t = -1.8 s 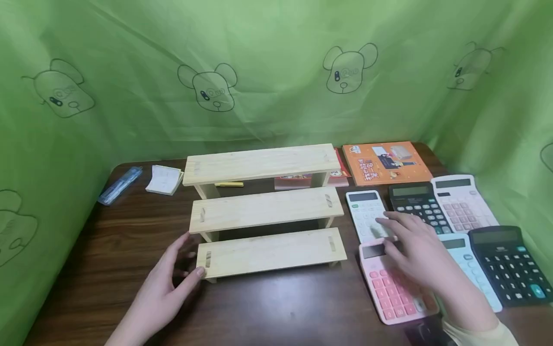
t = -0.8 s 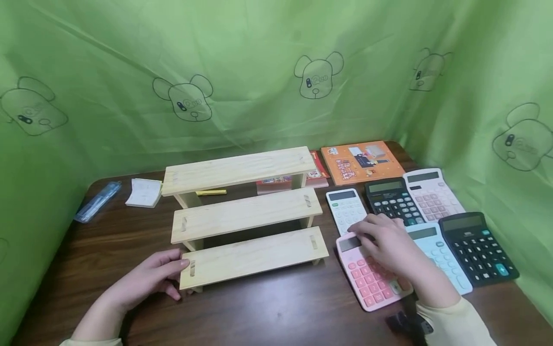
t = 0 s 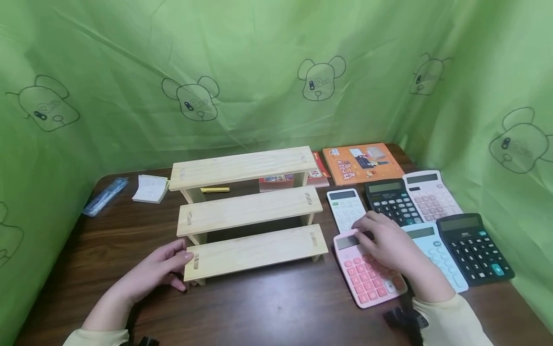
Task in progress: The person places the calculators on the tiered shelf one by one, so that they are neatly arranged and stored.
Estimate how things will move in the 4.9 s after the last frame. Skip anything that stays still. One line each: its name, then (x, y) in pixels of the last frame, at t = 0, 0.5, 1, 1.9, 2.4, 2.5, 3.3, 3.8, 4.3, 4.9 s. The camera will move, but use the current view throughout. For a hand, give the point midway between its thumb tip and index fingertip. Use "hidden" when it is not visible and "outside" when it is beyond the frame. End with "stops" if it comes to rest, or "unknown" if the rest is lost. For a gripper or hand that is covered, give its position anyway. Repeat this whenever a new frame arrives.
pink calculator with bright pink keys: (368, 267) (368, 267) (364, 264) (356, 265) (355, 262) (355, 260) (351, 209) (325, 190) (305, 186) (309, 180)
right hand: (353, 235) (354, 235) (350, 231) (329, 249) (330, 246) (330, 243) (326, 187) (300, 167) (285, 166) (285, 165)

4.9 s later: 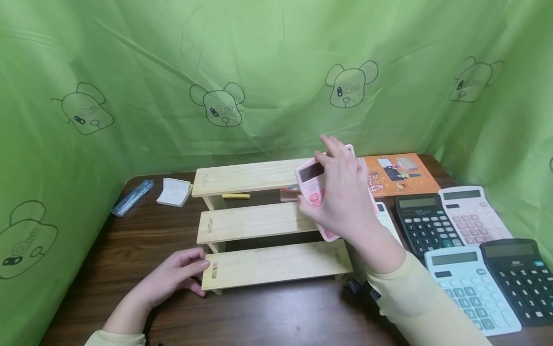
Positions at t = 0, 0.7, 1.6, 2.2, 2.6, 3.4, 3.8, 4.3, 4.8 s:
pink calculator with bright pink keys: (335, 192) (327, 187) (303, 171) (301, 169) (291, 167) (269, 164) (254, 164) (244, 164) (242, 164)
left hand: (202, 270) (203, 270) (212, 266) (211, 249) stops
right hand: (309, 175) (299, 166) (298, 156) (298, 186) (298, 187) (285, 190) (272, 195) (261, 201) (257, 199)

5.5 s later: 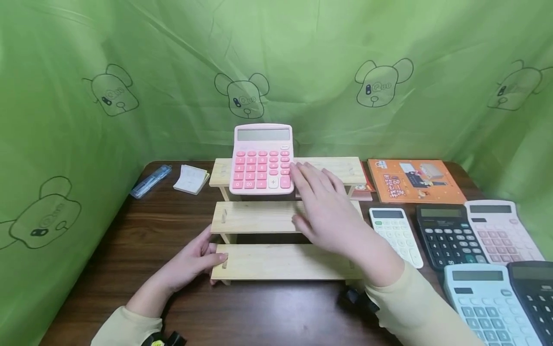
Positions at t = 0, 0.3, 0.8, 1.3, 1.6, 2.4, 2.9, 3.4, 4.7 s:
small white calculator: (395, 236) (395, 236) (395, 236) (395, 236) (395, 236) (391, 232) (386, 228) (385, 227) (385, 185)
right hand: (291, 192) (308, 196) (343, 198) (365, 201) (371, 210) (368, 228) (364, 224) (364, 222) (375, 182)

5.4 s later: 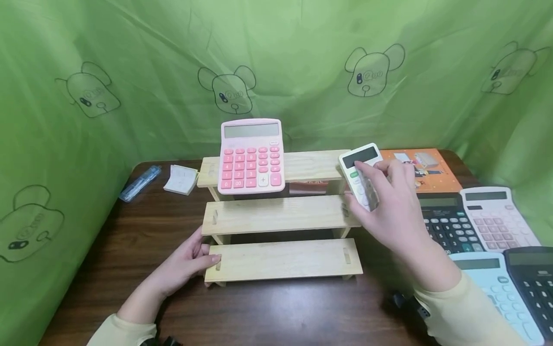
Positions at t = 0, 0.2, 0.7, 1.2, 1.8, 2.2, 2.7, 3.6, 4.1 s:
small white calculator: (370, 180) (367, 178) (360, 179) (356, 180) (339, 180) (336, 171) (324, 167) stops
right hand: (354, 180) (353, 183) (348, 187) (347, 189) (336, 199) (342, 195) (342, 191) (355, 188) (402, 182)

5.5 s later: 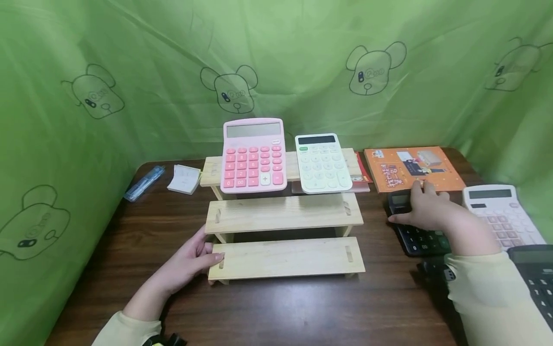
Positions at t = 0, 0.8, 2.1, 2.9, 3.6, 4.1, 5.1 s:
black calculator with gray keys: (418, 222) (393, 229) (395, 241) (373, 231) (354, 234) (345, 233) (310, 223)
right hand: (404, 202) (370, 210) (355, 217) (346, 222) (337, 240) (330, 244) (307, 243)

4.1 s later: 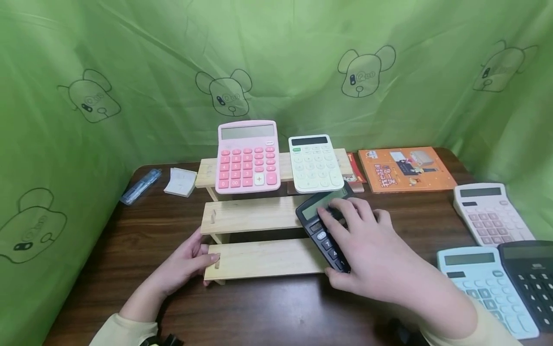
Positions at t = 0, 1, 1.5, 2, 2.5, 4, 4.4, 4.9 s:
black calculator with gray keys: (336, 230) (304, 221) (282, 221) (267, 219) (261, 218) (245, 218) stops
right hand: (322, 241) (300, 241) (298, 239) (292, 242) (287, 248) (284, 250) (311, 254) (340, 246)

